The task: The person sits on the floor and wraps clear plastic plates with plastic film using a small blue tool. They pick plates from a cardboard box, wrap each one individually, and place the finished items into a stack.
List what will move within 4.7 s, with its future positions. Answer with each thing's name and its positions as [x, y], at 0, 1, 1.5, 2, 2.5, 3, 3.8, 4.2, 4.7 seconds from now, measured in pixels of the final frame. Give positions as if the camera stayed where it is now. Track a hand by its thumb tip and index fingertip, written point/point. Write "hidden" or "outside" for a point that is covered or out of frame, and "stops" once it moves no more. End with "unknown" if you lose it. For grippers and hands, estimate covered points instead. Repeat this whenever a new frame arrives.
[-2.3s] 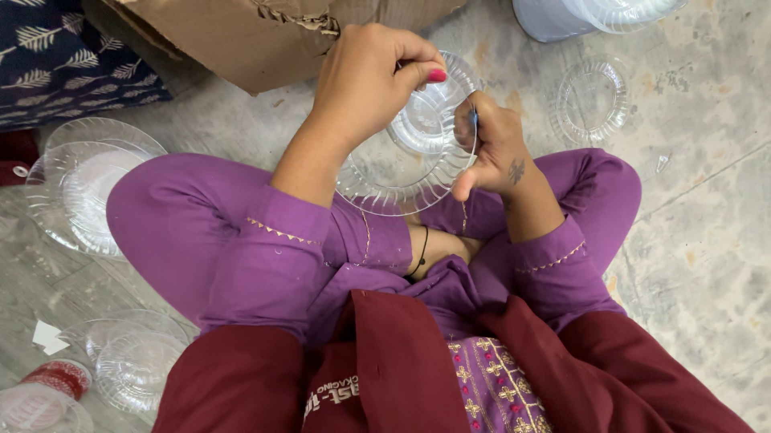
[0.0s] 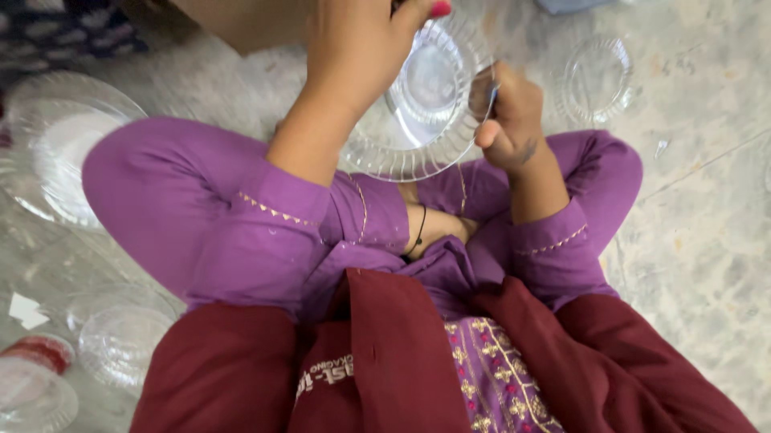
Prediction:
small blue knife tool: [494, 93] [494, 83] [493, 84] [489, 88] [487, 87] [488, 90] [475, 85] [469, 85] [534, 74]
clear plastic plate: [412, 96] [414, 90] [413, 91] [410, 84] [409, 80] [412, 79] [404, 57] [401, 46] [463, 6]
left hand: [436, 0]/[415, 3] outside outside/[378, 5] outside/[369, 3] outside/[365, 0] outside outside outside outside
right hand: [482, 138]/[483, 101] [455, 168]/[483, 86] [459, 158]/[483, 87] [456, 143]/[482, 93] [457, 126]/[479, 81] [447, 146]/[481, 94] [421, 143]/[472, 89] [429, 122]/[470, 85] [525, 47]/[525, 62]

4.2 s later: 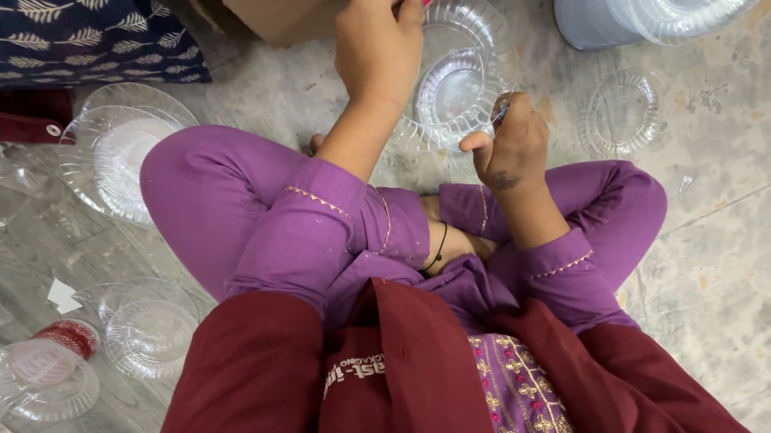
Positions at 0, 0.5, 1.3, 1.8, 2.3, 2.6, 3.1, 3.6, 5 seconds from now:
small blue knife tool: [500, 112] [565, 104] [587, 95] [572, 75] [498, 77] [516, 69] [514, 69] [537, 83] [597, 102]
clear plastic plate: [436, 72] [507, 34] outside outside stops
clear plastic plate: hidden [463, 100] [463, 100] [463, 100] [463, 100] [464, 100] [457, 92] [466, 81] [557, 33]
left hand: outside/[408, 7] outside [420, 11]/[427, 24] [446, 63]/[430, 51] [443, 87]/[430, 83] [455, 90]/[434, 84] [456, 80]/[425, 68] [431, 55]/[434, 46] [452, 17]/outside
right hand: [459, 144]/[500, 112] [557, 79]/[556, 93] [650, 62]/[625, 65] [564, 37]/[567, 48] [494, 72]/[498, 71] [506, 71]/[514, 55] [502, 70]/[502, 65] [517, 51]/[517, 48] [580, 59]/[581, 55]

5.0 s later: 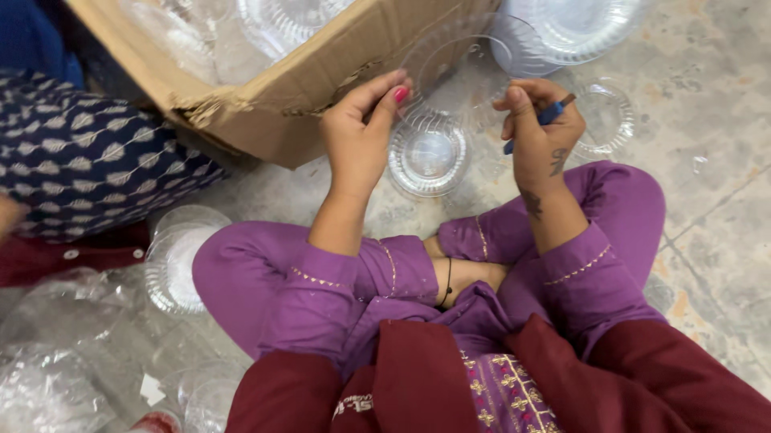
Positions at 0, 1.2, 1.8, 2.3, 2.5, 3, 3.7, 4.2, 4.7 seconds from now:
small blue knife tool: [545, 118] [499, 132] [543, 112] [463, 143] [474, 137] [511, 131] [470, 150] [451, 172] [455, 175]
clear plastic plate: [470, 82] [447, 41] [572, 24] [572, 24] [572, 24] [572, 24] [572, 24] hidden hidden
clear plastic plate: [428, 154] [428, 154] [428, 154] [429, 155] [434, 149] [438, 106] [405, 166] [400, 221] [400, 220]
left hand: [398, 92]/[401, 72] [385, 94]/[385, 75] [409, 139]/[405, 124] [400, 153]/[394, 152] [408, 139]/[398, 139] [386, 79]/[385, 61] [394, 102]/[395, 103] [437, 157]/[435, 155] [437, 157]/[435, 160]
right hand: [515, 90]/[516, 86] [471, 120]/[469, 126] [535, 75]/[528, 83] [460, 149]/[472, 155] [457, 139]/[479, 152] [478, 123]/[485, 90] [475, 115]/[448, 121] [462, 167]/[455, 193] [468, 169]/[465, 199]

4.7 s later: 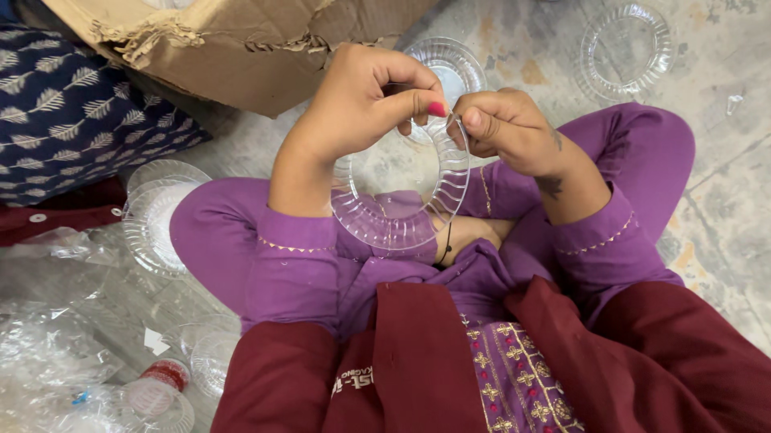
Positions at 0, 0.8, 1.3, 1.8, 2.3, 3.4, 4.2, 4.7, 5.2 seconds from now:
small blue knife tool: [459, 121] [476, 133] [480, 117] [480, 146] [482, 119] [484, 115] [489, 102] [475, 116] [489, 98]
clear plastic plate: [395, 177] [399, 142] [414, 171] [383, 136] [406, 167] [403, 150] [408, 133] [389, 114] [407, 118]
left hand: [438, 99]/[436, 103] [406, 44]/[411, 47] [451, 87]/[449, 91] [387, 23]/[393, 29] [449, 89]/[443, 85] [429, 54]/[419, 58] [417, 38]/[407, 46] [380, 13]/[377, 23] [404, 18]/[395, 29]
right hand: [474, 114]/[469, 149] [486, 117]/[468, 145] [492, 105]/[475, 136] [494, 134]/[482, 157] [490, 226]/[479, 131] [480, 172]/[484, 126] [470, 201]/[489, 113] [448, 186]/[477, 122] [461, 187]/[488, 106]

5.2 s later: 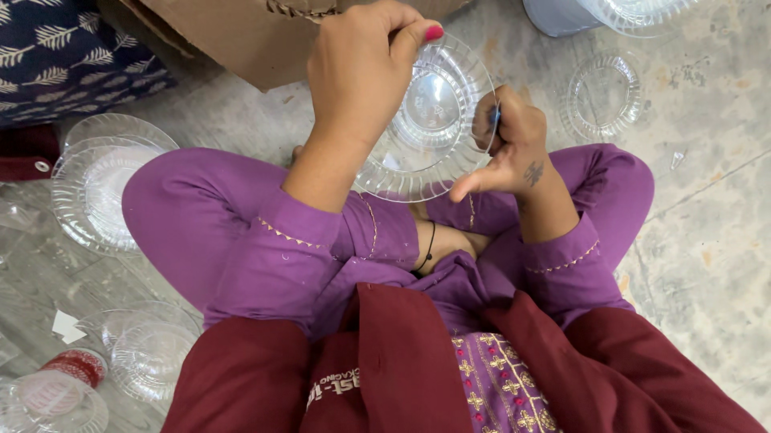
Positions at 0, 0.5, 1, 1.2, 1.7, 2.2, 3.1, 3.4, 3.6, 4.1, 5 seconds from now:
small blue knife tool: [494, 117] [486, 123] [472, 119] [468, 120] [469, 107] [488, 102] [469, 80] [647, 26] outside outside outside
clear plastic plate: [418, 120] [408, 111] [403, 101] [401, 101] [404, 89] [427, 57] outside outside outside outside outside
left hand: [434, 20]/[420, 29] [416, 7]/[406, 18] [398, 1]/[390, 15] [395, 4]/[382, 20] [382, 2]/[375, 18] outside [409, 97]/[382, 80] [452, 71]/[424, 14] [510, 42]/outside outside outside
right hand: [455, 199]/[490, 124] [449, 189]/[482, 127] [443, 160]/[472, 122] [440, 148]/[469, 119] [424, 159]/[467, 108] [467, 94]/[471, 101] [459, 78]/[473, 77] outside outside outside outside

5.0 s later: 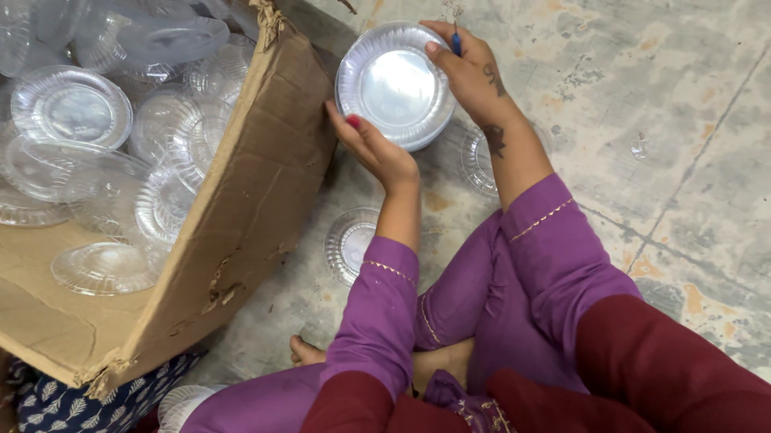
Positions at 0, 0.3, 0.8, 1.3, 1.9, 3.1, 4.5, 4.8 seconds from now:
small blue knife tool: [457, 45] [470, 50] [479, 35] [399, 118] [392, 224] [460, 275] [395, 283] [383, 293]
clear plastic plate: [395, 83] [417, 91] stops
clear plastic plate: [361, 247] [361, 247] [361, 247] [361, 247] [370, 252] [359, 263] [353, 337] [356, 357]
left hand: [353, 121]/[330, 105] [328, 139]/[346, 104] [348, 134]/[357, 109] [381, 265]/[345, 259] [358, 250]/[334, 241] [353, 310]/[322, 281] [302, 290]/[312, 284] [321, 298]/[325, 301]
right hand: [435, 39]/[426, 26] [457, 23]/[438, 25] [460, 27]/[442, 35] [391, 116]/[395, 110] [381, 237]/[385, 209] [431, 254]/[434, 215] [388, 261]/[357, 275] [381, 286]/[381, 291]

